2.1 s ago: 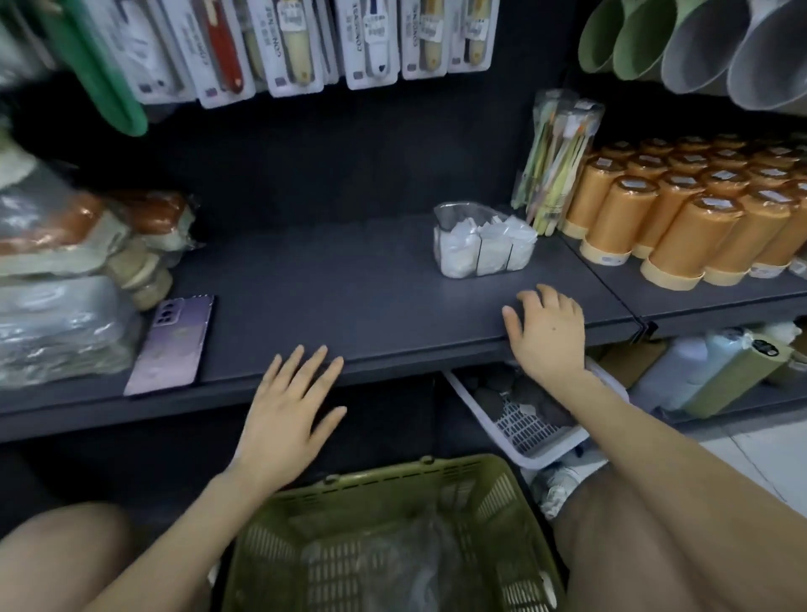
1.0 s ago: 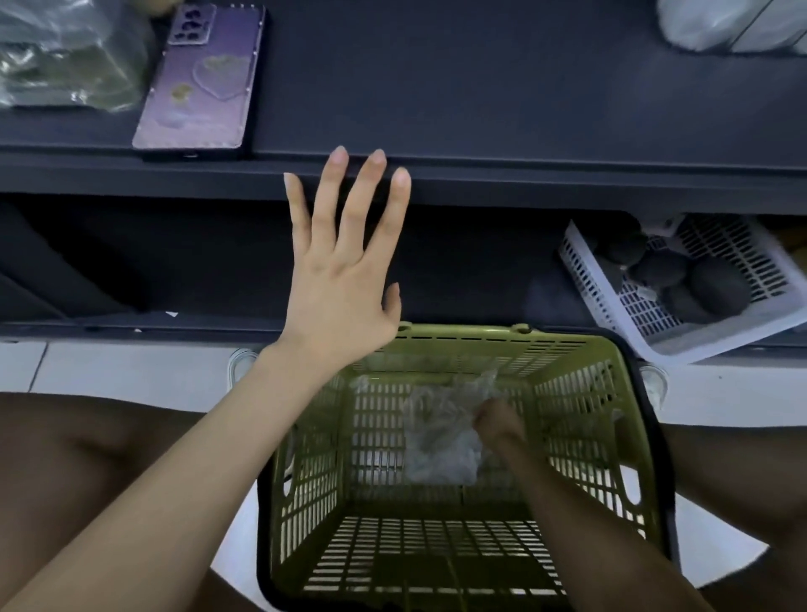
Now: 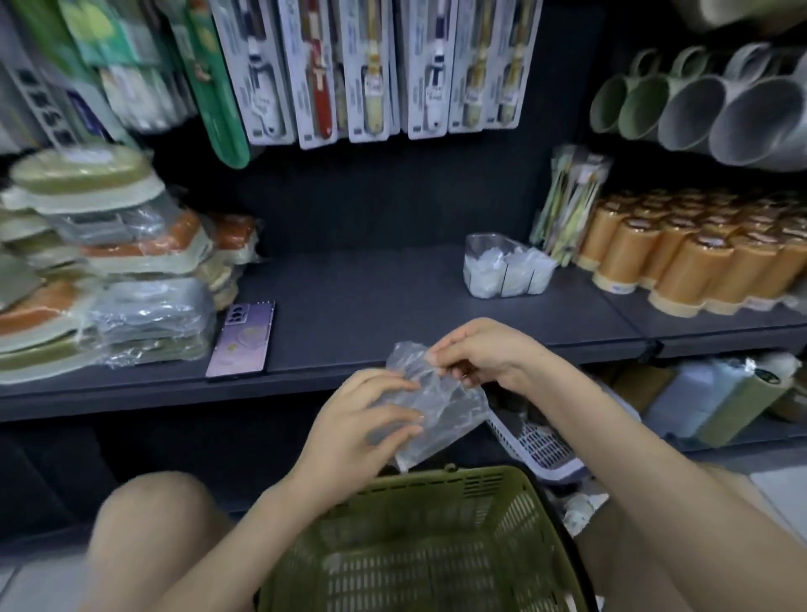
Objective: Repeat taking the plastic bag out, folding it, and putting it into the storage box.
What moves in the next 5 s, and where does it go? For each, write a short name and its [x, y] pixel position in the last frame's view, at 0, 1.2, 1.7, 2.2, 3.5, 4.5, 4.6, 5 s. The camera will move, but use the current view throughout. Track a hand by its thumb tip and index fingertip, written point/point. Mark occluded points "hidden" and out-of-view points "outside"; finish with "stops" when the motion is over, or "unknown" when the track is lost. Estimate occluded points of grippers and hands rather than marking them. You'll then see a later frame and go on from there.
translucent plastic bag: [435, 404] [353, 313] [375, 335] [372, 329] [371, 308] [388, 307] [388, 310] [381, 312]
left hand: [423, 421]/[420, 415] [259, 260]/[269, 302] [400, 255]/[406, 262] [311, 245]/[314, 244] [290, 259]/[295, 268] [324, 322]/[323, 326] [322, 321]/[322, 326] [279, 315]/[285, 318]
right hand: [426, 360]/[427, 361] [456, 269]/[446, 279] [418, 228]/[406, 228] [427, 320]/[429, 308] [492, 247]/[502, 238] [406, 341]/[415, 303] [418, 353]/[434, 323] [466, 343]/[469, 350]

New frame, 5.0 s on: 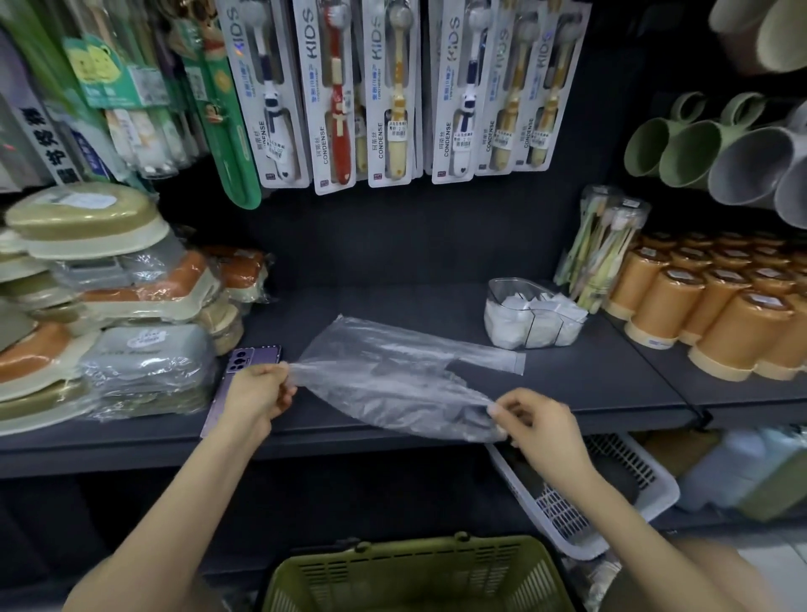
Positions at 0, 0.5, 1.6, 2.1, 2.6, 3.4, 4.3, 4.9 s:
translucent plastic bag: [397, 379] [395, 382] [398, 380] [401, 362] [416, 360] [419, 375] [407, 366] [390, 386]
left hand: [284, 365]/[290, 371] [281, 390]/[286, 386] [284, 404]/[294, 401] [312, 388]/[320, 376] [335, 383]/[333, 378] [379, 378]/[363, 352] [385, 398]/[372, 359] [346, 327]/[357, 333]
right hand: [489, 409]/[493, 418] [514, 389]/[508, 391] [514, 406]/[512, 380] [494, 366]/[504, 319] [531, 370]/[516, 357] [474, 384]/[470, 373] [498, 401]/[487, 372] [394, 332]/[396, 311]

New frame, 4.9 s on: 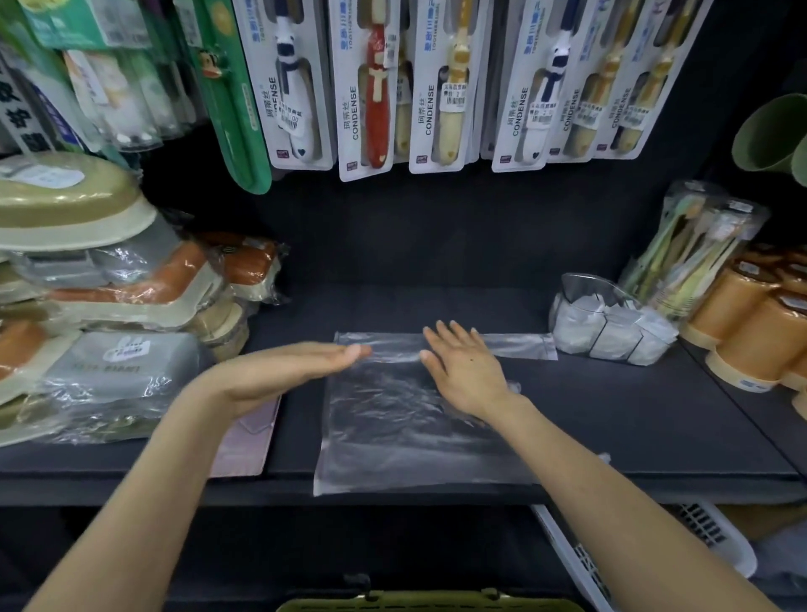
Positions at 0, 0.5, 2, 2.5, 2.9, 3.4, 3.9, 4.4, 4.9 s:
translucent plastic bag: [416, 414] [428, 415] [440, 442] [420, 423] [419, 424] [429, 423] [435, 419] [436, 422] [428, 421]
left hand: [371, 364]/[382, 358] [388, 355]/[371, 326] [350, 377]/[338, 419] [338, 374]/[339, 395] [334, 394]/[328, 381] [396, 414]/[388, 390] [396, 434]/[381, 366] [409, 447]/[396, 376] [410, 449]/[395, 377]
right hand: [424, 349]/[427, 322] [464, 356]/[462, 332] [464, 432]/[485, 443] [452, 406]/[453, 398] [452, 395]/[454, 399] [450, 391]/[453, 397] [455, 377]/[457, 385] [469, 439]/[460, 386] [424, 431]/[420, 391]

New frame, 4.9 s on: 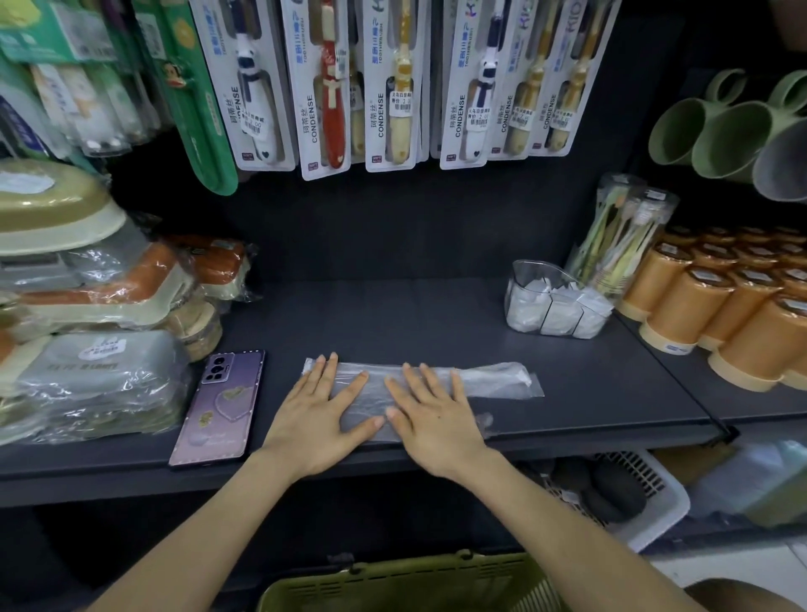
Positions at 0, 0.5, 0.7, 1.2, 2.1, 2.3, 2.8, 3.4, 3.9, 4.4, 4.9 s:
translucent plastic bag: [397, 397] [411, 399] [409, 398] [403, 396] [402, 400] [404, 398] [413, 397] [420, 400] [433, 411] [407, 409] [377, 366]
left hand: [381, 419]/[365, 361] [380, 419]/[357, 351] [363, 405]/[361, 367] [340, 400]/[333, 407] [337, 376]/[322, 387] [321, 361]/[303, 356] [382, 407]/[373, 363] [392, 411]/[378, 364] [390, 409]/[380, 358] [458, 436]/[456, 387] [390, 374]/[410, 379]
right hand: [393, 404]/[390, 373] [441, 428]/[439, 431] [446, 419]/[442, 429] [452, 379]/[452, 394] [447, 378]/[470, 396] [446, 377]/[469, 395] [440, 374]/[454, 387] [480, 387]/[476, 359] [507, 421]/[526, 434] [484, 410]/[494, 420] [409, 384]/[406, 389]

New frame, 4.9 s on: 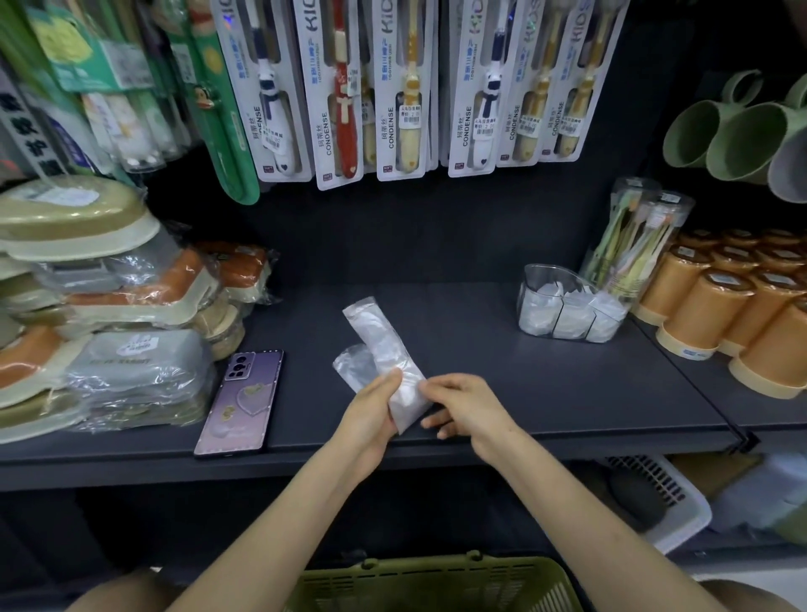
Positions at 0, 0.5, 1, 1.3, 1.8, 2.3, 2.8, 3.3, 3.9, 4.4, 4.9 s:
translucent plastic bag: [388, 366] [393, 398] [402, 417] [406, 412] [406, 412] [408, 413] [411, 415] [423, 403] [434, 427] [481, 399] [521, 354]
left hand: [400, 374]/[420, 379] [374, 364]/[378, 360] [406, 383]/[415, 368] [399, 401]/[408, 368] [395, 410]/[388, 389] [381, 417]/[385, 371] [388, 386]/[392, 360] [420, 406]/[427, 393] [426, 392]/[440, 404] [475, 415]/[472, 392] [513, 374]/[512, 353]
right hand: [418, 383]/[416, 389] [421, 409]/[427, 421] [427, 414]/[437, 421] [434, 403]/[436, 411] [435, 410]/[428, 406] [467, 409]/[473, 423] [456, 398]/[462, 404] [443, 390]/[446, 371] [460, 396]/[447, 396] [493, 371]/[497, 375] [535, 349]/[544, 367]

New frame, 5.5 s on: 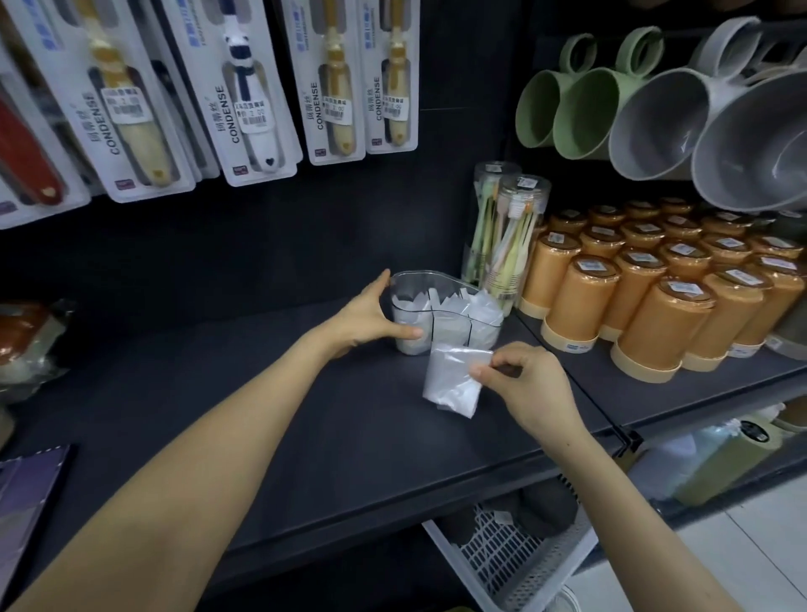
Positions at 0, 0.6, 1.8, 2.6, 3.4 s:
translucent plastic bag: [454, 379] [421, 339] [364, 407] [355, 405] [324, 366]
clear divided storage box: [445, 314] [441, 367] [390, 414] [382, 413] [358, 368]
left hand: [420, 334]/[386, 274] [408, 401]/[373, 289] [362, 471]/[323, 357] [353, 470]/[315, 358] [331, 393]/[290, 326]
right hand: [468, 366]/[486, 376] [427, 322]/[444, 331] [349, 451]/[364, 416] [340, 432]/[347, 389] [445, 428]/[466, 423]

